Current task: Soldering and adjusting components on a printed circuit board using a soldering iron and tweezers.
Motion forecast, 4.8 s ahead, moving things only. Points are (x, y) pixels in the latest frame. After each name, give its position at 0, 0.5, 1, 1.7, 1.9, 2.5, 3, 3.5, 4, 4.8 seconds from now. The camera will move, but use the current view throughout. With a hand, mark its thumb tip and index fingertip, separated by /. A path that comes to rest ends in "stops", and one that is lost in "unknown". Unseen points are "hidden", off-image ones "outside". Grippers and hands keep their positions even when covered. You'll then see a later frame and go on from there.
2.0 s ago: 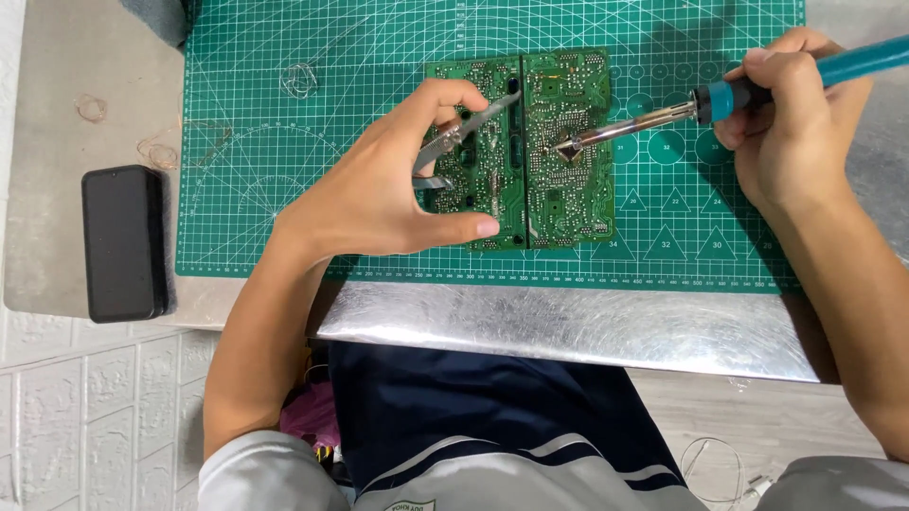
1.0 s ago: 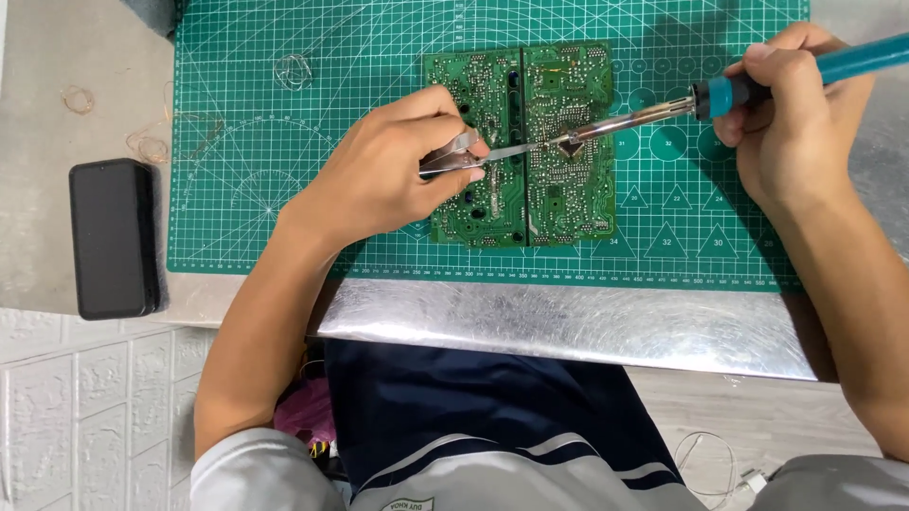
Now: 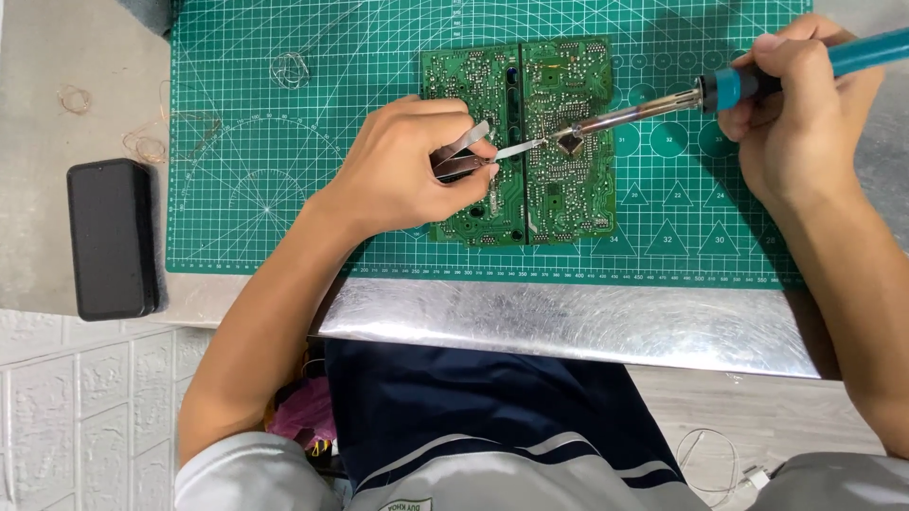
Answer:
left hand: (489, 166)/(456, 173) (494, 166)/(487, 169) (490, 165)/(463, 170) (489, 162)/(457, 169) (491, 167)/(478, 170) (493, 169)/(474, 174) (491, 164)/(469, 171) (493, 168)/(476, 173) (495, 166)/(445, 176) (493, 167)/(439, 174)

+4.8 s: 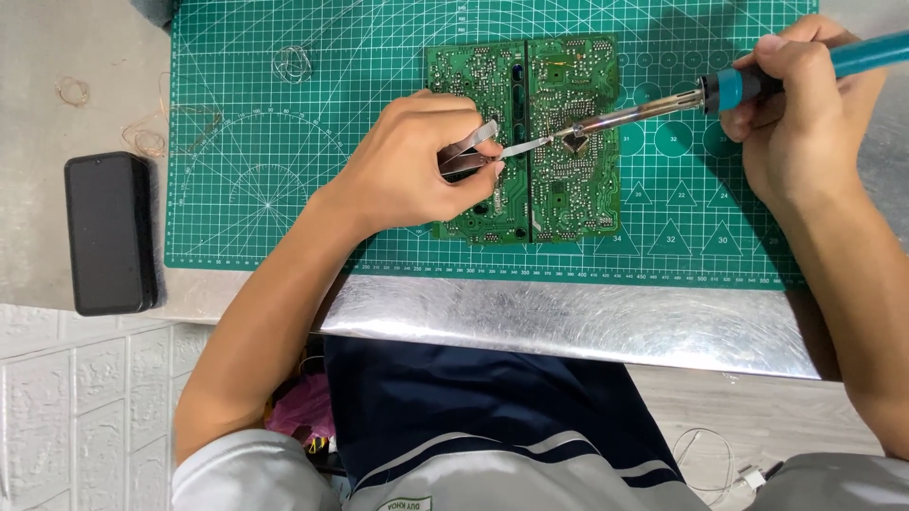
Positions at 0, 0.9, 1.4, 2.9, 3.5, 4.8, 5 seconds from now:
left hand: (499, 164)/(445, 170) (494, 162)/(475, 164) (497, 163)/(462, 169) (499, 166)/(444, 172) (498, 163)/(454, 171) (498, 165)/(445, 171) (498, 165)/(444, 171)

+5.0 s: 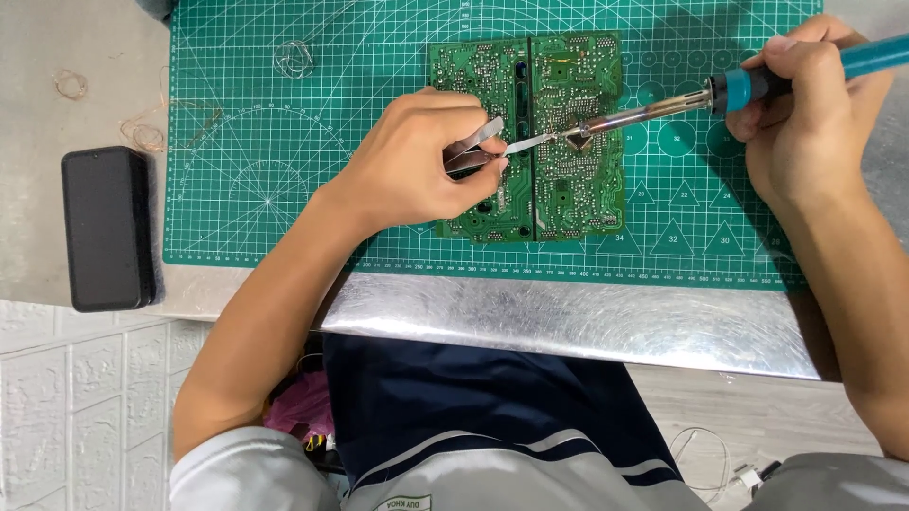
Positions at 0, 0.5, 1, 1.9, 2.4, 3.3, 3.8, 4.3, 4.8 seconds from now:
teal-handled soldering iron: (736, 89) (737, 89) (764, 69) outside outside stops
metal nail clipper with fold-out file: (480, 153) (482, 155) (484, 153) (462, 149) (536, 86) (670, 84) (663, 87) stops
left hand: (502, 163)/(448, 168) (504, 163)/(452, 170) (506, 161)/(455, 171) (491, 156)/(469, 162) (544, 91)/(570, 39) (534, 138)/(543, 131) (535, 146)/(539, 134) (527, 127)/(541, 120) (522, 134)/(544, 117)
right hand: (777, 45)/(782, 67) (777, 43)/(782, 75) (826, 8)/(818, 46) outside (550, 189)/(577, 114) (672, 84)/(652, 51) (660, 88)/(640, 58) stops

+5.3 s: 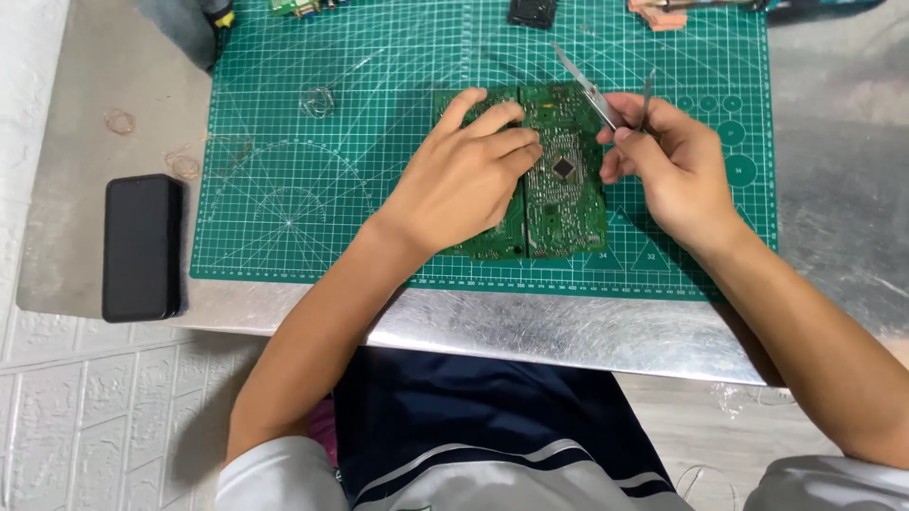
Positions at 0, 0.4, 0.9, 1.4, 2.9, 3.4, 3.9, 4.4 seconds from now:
metal nail clipper with fold-out file: (625, 129) (625, 134) (636, 129) (628, 128) (628, 134) (632, 127) (639, 103) (632, 120)
left hand: (507, 170)/(532, 149) (506, 170)/(529, 154) (487, 177)/(526, 150) (486, 177)/(527, 150) (479, 173)/(524, 152) (487, 175)/(529, 152) (484, 182)/(534, 162) (483, 185)/(536, 166)
right hand: (622, 131)/(605, 105) (622, 138)/(606, 110) (612, 128)/(651, 162) (604, 122)/(649, 154) (603, 126)/(648, 159) (610, 121)/(645, 151) (628, 109)/(627, 105) (604, 116)/(586, 122)

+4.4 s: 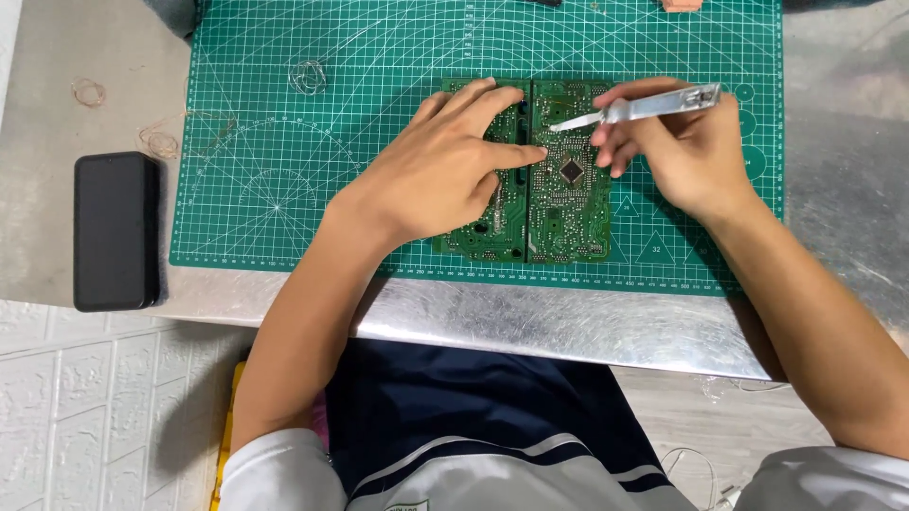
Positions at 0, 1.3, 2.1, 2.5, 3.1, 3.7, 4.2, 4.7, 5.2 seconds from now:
metal nail clipper with fold-out file: (646, 106) (642, 119) (646, 113) (640, 118) (640, 121) (639, 126) (645, 127) (639, 121) (637, 115)
right hand: (618, 100)/(597, 107) (604, 117)/(590, 118) (609, 107)/(595, 118) (604, 114)/(590, 123) stops

